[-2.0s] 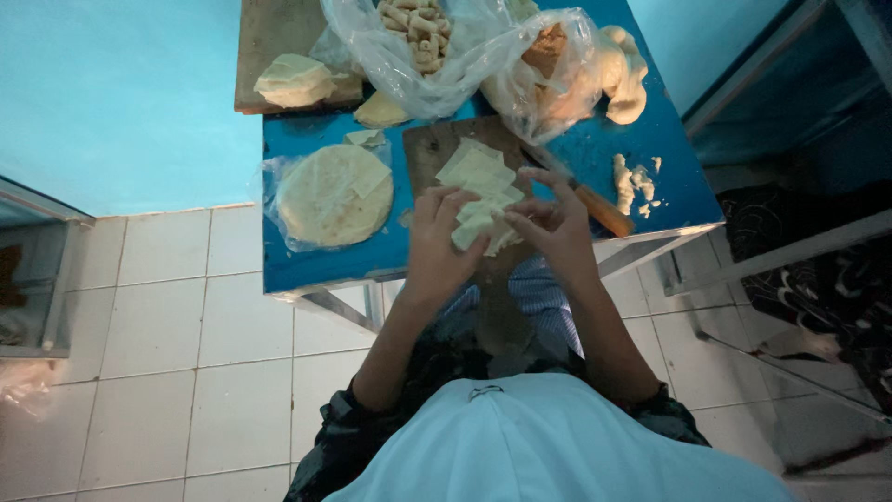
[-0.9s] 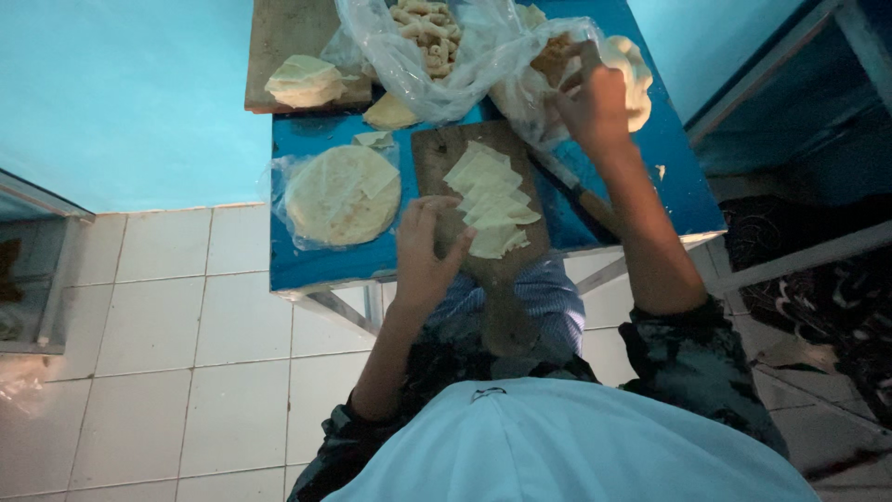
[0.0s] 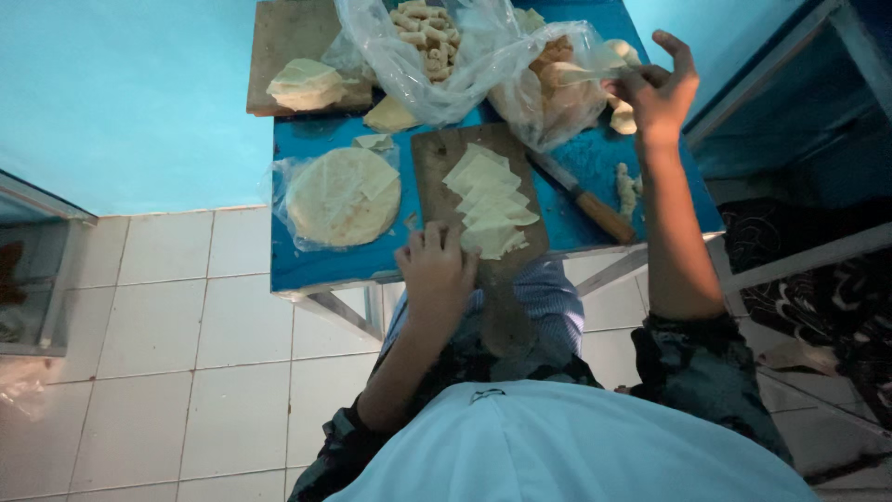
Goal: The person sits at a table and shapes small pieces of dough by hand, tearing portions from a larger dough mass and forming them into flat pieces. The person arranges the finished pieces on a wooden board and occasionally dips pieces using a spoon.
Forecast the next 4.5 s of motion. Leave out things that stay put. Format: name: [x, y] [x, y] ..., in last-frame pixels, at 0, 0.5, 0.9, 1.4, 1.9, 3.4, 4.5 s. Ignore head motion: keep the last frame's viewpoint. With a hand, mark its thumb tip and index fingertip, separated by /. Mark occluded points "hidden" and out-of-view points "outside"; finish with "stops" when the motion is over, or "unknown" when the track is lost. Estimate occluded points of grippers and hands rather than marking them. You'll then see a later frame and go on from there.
small white plastic spoon: [578, 74] [568, 87] [565, 92] [572, 117] [507, 232] [551, 93] [551, 93]
left hand: [475, 254]/[458, 229] [471, 248]/[464, 241] [472, 243]/[464, 224] [469, 243]/[463, 222] [465, 238]/[459, 219] [484, 246]/[482, 233] [482, 246]/[485, 224]
right hand: [628, 70]/[657, 34] [612, 82]/[636, 46] [605, 87]/[626, 57] [628, 121]/[645, 93] [558, 232]/[569, 212] [507, 244]/[528, 212] [497, 261]/[511, 229]

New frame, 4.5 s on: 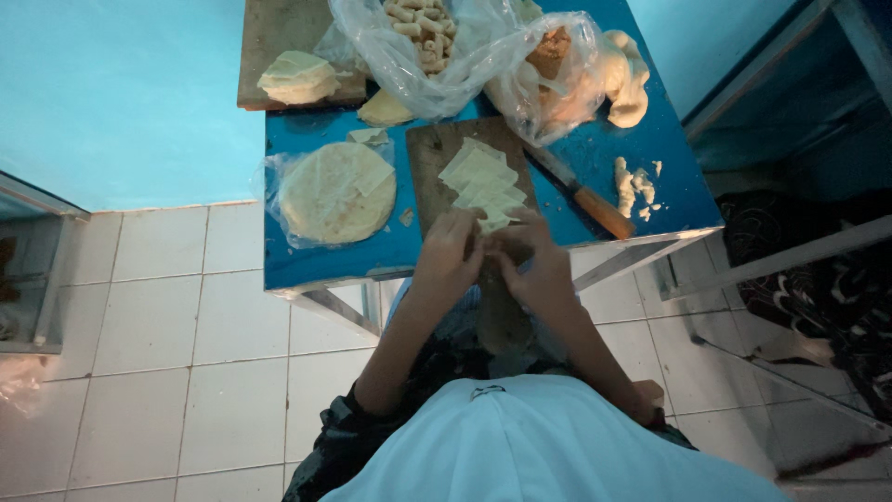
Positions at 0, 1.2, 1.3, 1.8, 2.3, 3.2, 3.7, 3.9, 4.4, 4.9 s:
thin pale dough wrapper: [489, 234] [491, 235] [491, 237] [490, 243] [489, 240] [489, 237] [487, 239] [486, 237] [484, 229] [477, 215]
left hand: [479, 241]/[482, 219] [481, 244]/[484, 228] [482, 244]/[482, 235] [480, 248]/[487, 234] [485, 251]/[486, 238] [482, 254]/[480, 246] [476, 254]/[480, 242] [472, 247]/[475, 243] [476, 248]/[477, 236] [472, 223]/[463, 192]
right hand: [494, 256]/[507, 224] [497, 257]/[508, 220] [496, 257]/[509, 222] [500, 256]/[508, 224] [499, 253]/[505, 227] [498, 256]/[500, 228] [503, 250]/[504, 209] [507, 242]/[496, 208] [496, 244]/[489, 220] [488, 230]/[486, 199]

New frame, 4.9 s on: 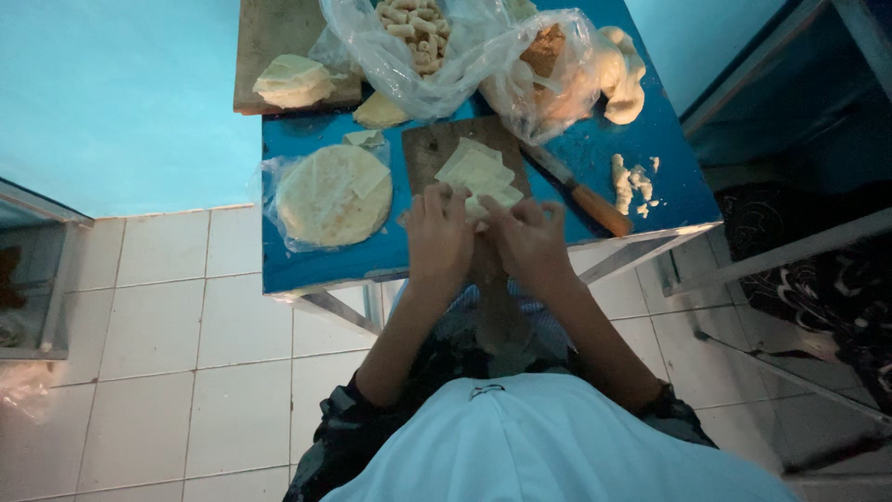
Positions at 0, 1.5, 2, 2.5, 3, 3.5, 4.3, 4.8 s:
small white plastic spoon: [548, 84] hidden hidden [557, 62] [572, 100] [501, 210] [548, 82] [548, 82]
thin pale dough wrapper: [477, 215] outside hidden hidden hidden hidden hidden hidden
left hand: [472, 222]/[462, 192] [453, 215]/[439, 190] [465, 217]/[452, 195] [471, 226]/[455, 211] [475, 215]/[468, 204] [460, 218]/[452, 199] [471, 218]/[471, 207] [479, 224]/[481, 215]
right hand: [488, 229]/[485, 198] [528, 101]/[557, 24] [563, 68]/[567, 36] [590, 60]/[612, 20] [618, 105]/[639, 74] [554, 217]/[554, 209] [576, 110]/[597, 64] [507, 218]/[522, 183]

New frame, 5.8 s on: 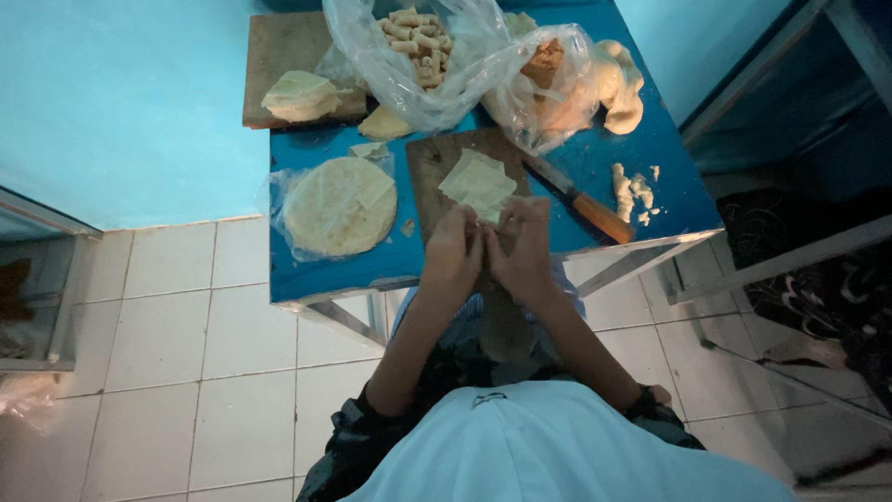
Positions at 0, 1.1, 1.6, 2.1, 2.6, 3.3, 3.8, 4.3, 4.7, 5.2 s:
left hand: [477, 234]/[472, 218] [479, 235]/[477, 229] [481, 237]/[478, 231] [480, 234]/[476, 225] [482, 237]/[481, 228] [478, 238]/[483, 227] [479, 241]/[482, 230] [477, 229]/[478, 222] [475, 226]/[476, 214] [480, 206]/[473, 174]
right hand: [489, 228]/[510, 204] [509, 236]/[531, 201] [506, 233]/[514, 212] [501, 235]/[512, 214] [501, 243]/[506, 210] [505, 238]/[506, 205] [502, 240]/[504, 213] [498, 229]/[493, 196] [498, 225]/[489, 191] [494, 216]/[487, 177]

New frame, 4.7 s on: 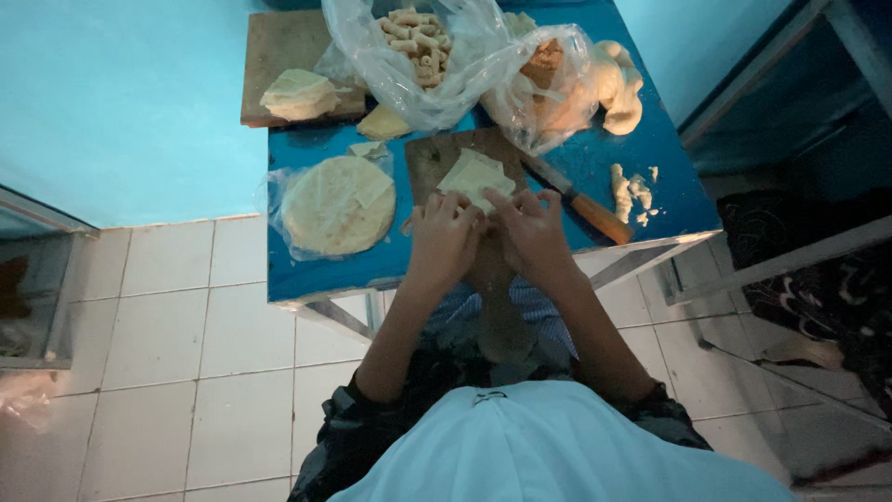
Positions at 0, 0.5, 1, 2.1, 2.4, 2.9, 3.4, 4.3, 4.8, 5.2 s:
small white plastic spoon: [546, 93] [546, 93] [546, 93] hidden hidden [569, 72] [519, 186] [549, 97] stops
left hand: [474, 226]/[475, 214] [479, 206]/[472, 174] [495, 222]/[489, 183] [470, 216]/[450, 200] [472, 215]/[456, 202] [476, 210]/[465, 196] [465, 209]/[459, 188] [473, 197]/[472, 189] [482, 210]/[481, 202] [480, 213]/[480, 203]
right hand: [496, 225]/[488, 191] [493, 216]/[486, 177] [511, 217]/[527, 164] [544, 89]/[559, 54] [541, 84]/[547, 49] [612, 75]/[636, 47] [568, 189]/[585, 159] [596, 136]/[605, 129] [513, 208]/[524, 179] [498, 204]/[509, 168]

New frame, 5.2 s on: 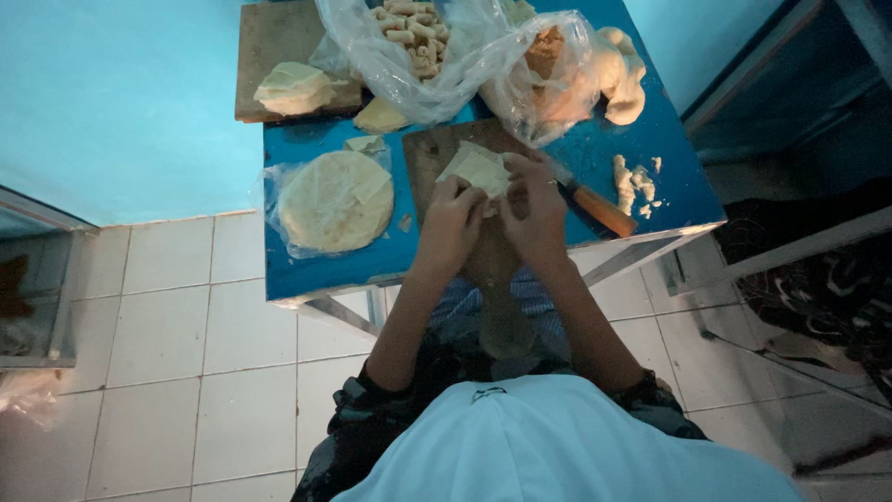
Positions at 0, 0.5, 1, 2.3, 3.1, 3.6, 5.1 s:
thin pale dough wrapper: [492, 204] [492, 203] [488, 199] [482, 189] [480, 186] [479, 179] [439, 24]
left hand: [480, 206]/[480, 196] [482, 206]/[481, 198] [481, 209]/[481, 198] [475, 202]/[477, 197] [468, 190]/[471, 186] [470, 185]/[473, 171] [446, 176]/[428, 145]
right hand: [498, 197]/[509, 160] [498, 218]/[503, 175] [498, 210]/[497, 163] [494, 199]/[482, 159] [493, 193]/[480, 148] [490, 187]/[482, 150] [538, 73]/[556, 0]

